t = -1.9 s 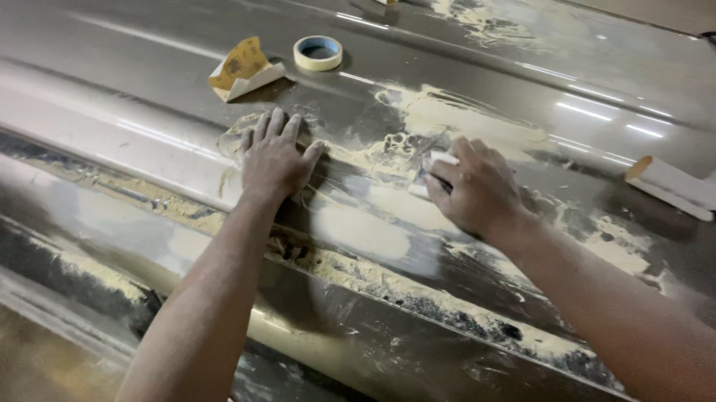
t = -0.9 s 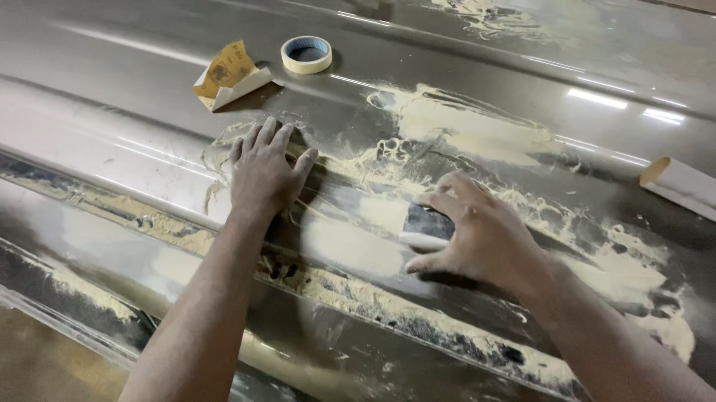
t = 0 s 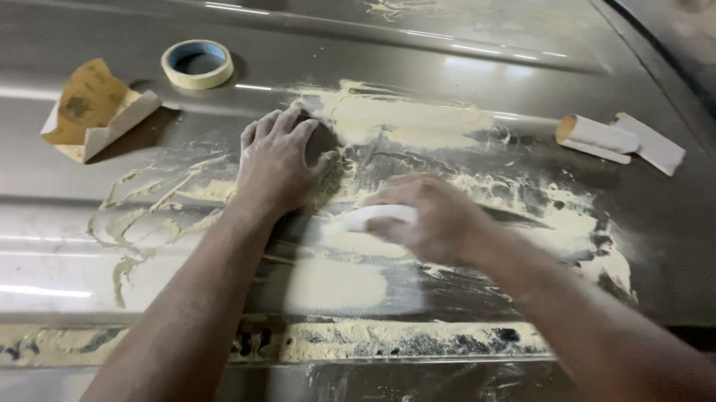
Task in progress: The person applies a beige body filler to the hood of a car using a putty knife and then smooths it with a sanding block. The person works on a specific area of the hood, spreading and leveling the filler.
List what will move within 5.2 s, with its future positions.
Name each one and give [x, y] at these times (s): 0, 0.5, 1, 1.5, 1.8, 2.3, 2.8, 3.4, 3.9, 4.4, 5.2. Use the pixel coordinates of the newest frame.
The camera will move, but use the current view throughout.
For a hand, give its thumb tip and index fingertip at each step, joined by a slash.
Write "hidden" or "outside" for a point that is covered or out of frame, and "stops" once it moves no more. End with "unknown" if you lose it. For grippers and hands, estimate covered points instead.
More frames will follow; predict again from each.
sanding block wrapped in white sandpaper: [384, 216] [413, 227] [432, 230] [448, 226] [364, 221] [345, 226] [347, 227] [618, 259] [631, 245] [621, 236] [616, 238]
left hand: [335, 160]/[311, 120] [350, 154]/[327, 114] [354, 152]/[333, 114] [341, 153]/[330, 119] [348, 154]/[339, 122] [339, 153]/[339, 123] [340, 142]/[338, 115] [411, 283]/[392, 225] [376, 294]/[347, 217] [478, 305]/[444, 222] [577, 243]/[557, 213]
right hand: [372, 229]/[365, 218] [389, 242]/[381, 237] [411, 242]/[403, 219] [427, 245]/[417, 220] [363, 245]/[360, 218] [342, 249]/[344, 214] [331, 246]/[346, 215] [657, 226]/[630, 221] [701, 226]/[624, 215] [696, 218]/[616, 198] [680, 201]/[602, 194]

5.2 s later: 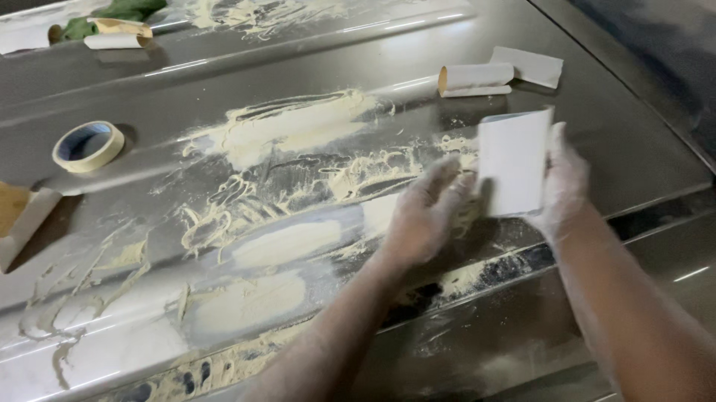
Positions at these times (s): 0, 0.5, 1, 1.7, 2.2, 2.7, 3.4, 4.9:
sanding block wrapped in white sandpaper: [514, 164] [414, 149] [375, 150] [351, 131] [311, 119] [319, 114] [331, 109] [328, 113]
rolled white sandpaper with orange backing: [475, 79] [475, 79] [475, 79] [466, 81] [528, 24] [487, 153] [400, 231] [365, 242]
left hand: [470, 183]/[459, 160] [395, 142]/[396, 137] [341, 149]/[348, 149] [312, 123]/[341, 123] [274, 118]/[297, 106] [284, 113]/[305, 102] [295, 110]/[315, 106] [294, 108]/[319, 99]
right hand: [549, 111]/[489, 128] [440, 105]/[432, 99] [406, 146]/[400, 135] [443, 104]/[459, 64] [529, 15]/[532, 10] [484, 164]/[490, 149] [387, 243]/[388, 202] [380, 242]/[378, 215]

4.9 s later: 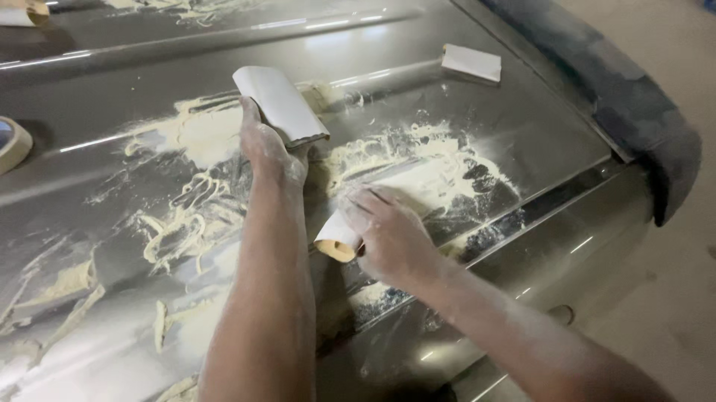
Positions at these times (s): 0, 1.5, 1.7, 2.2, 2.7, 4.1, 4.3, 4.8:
sanding block wrapped in white sandpaper: [281, 106] [287, 107] [289, 106] [288, 108] [288, 109] [292, 108] stops
rolled white sandpaper with orange backing: [341, 234] [458, 173] [363, 219] [351, 223] [378, 199] [402, 188] [419, 184] [409, 187]
left hand: [243, 100]/[269, 92] [247, 98]/[276, 91] [250, 98]/[277, 93] [250, 100]/[279, 91] [250, 100]/[277, 89] [251, 100]/[281, 91] [258, 97]/[281, 91] [257, 93]/[284, 86]
right hand: [355, 234]/[349, 207] [432, 180]/[435, 171] [390, 211]/[378, 188] [371, 223]/[353, 206] [398, 195]/[369, 200] [403, 194]/[395, 186] [413, 181]/[403, 181] [399, 185]/[401, 195]

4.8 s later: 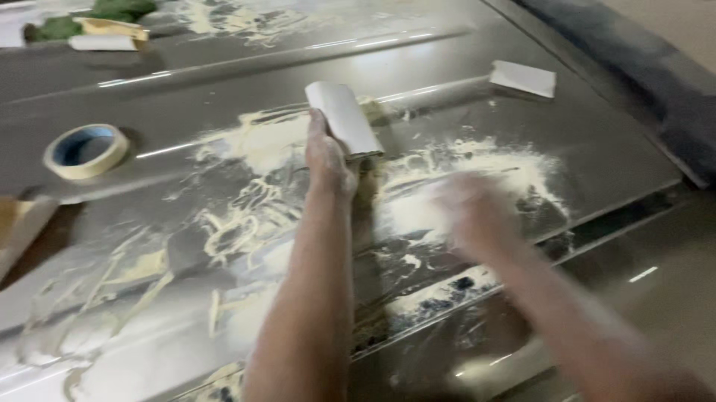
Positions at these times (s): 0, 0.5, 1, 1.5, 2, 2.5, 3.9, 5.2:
rolled white sandpaper with orange backing: [450, 201] [399, 213] [395, 217] [385, 224] [395, 213] [403, 212] [481, 197] [489, 183]
left hand: [310, 108]/[334, 101] [310, 108]/[337, 100] [309, 112]/[333, 105] [310, 116]/[334, 110] [312, 116]/[338, 111] [313, 116]/[341, 109] [312, 113]/[337, 108] [319, 115]/[332, 115]
right hand: [440, 199]/[442, 209] [419, 215]/[411, 216] [433, 217]/[419, 219] [412, 228]/[403, 243] [413, 224]/[395, 224] [434, 217]/[414, 219] [482, 190]/[455, 201] [484, 194]/[473, 192]

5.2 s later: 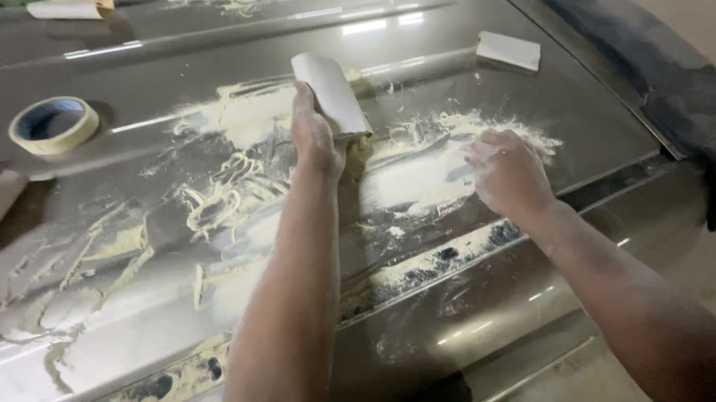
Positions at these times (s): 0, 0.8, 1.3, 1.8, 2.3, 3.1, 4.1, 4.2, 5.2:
sanding block wrapped in white sandpaper: [332, 96] [333, 98] [334, 97] [349, 99] [394, 124] [391, 119] [353, 94] [354, 94] [369, 101]
rolled white sandpaper with orange backing: [472, 156] [476, 159] [480, 154] [455, 167] [424, 198] [442, 173] [543, 146] [522, 148] [377, 213]
left hand: [300, 87]/[314, 88] [298, 85]/[324, 80] [299, 81]/[323, 82] [321, 78]/[339, 81] [381, 92]/[395, 89] [371, 88]/[392, 97] [322, 74]/[346, 78] [323, 75]/[346, 81] [342, 77]/[372, 84]
right hand: [467, 167]/[456, 166] [470, 166]/[447, 165] [469, 156]/[458, 161] [459, 173]/[449, 178] [440, 194]/[430, 190] [457, 179]/[442, 176] [577, 113]/[545, 119] [534, 139]/[524, 116] [394, 216]/[377, 185]

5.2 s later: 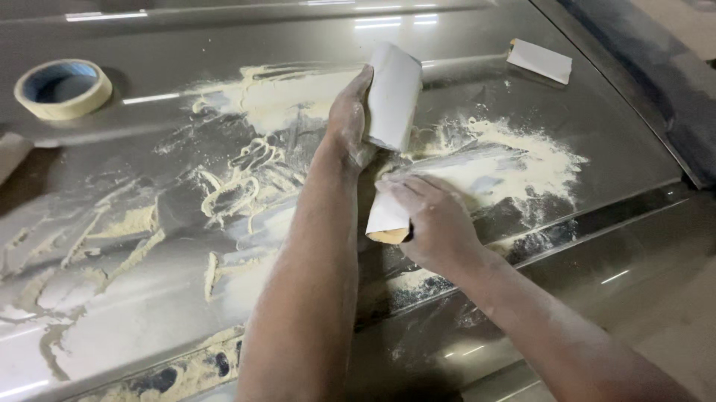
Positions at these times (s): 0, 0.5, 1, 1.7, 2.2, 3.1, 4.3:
rolled white sandpaper with orange backing: [390, 213] [397, 206] [456, 187] [450, 195] [507, 176] [407, 230] [546, 144]
right hand: [407, 218]/[394, 185] [418, 211]/[408, 179] [429, 204]/[427, 178] [432, 201]/[416, 181] [499, 187]/[488, 163] [443, 239]/[421, 186] [559, 158]/[555, 131]

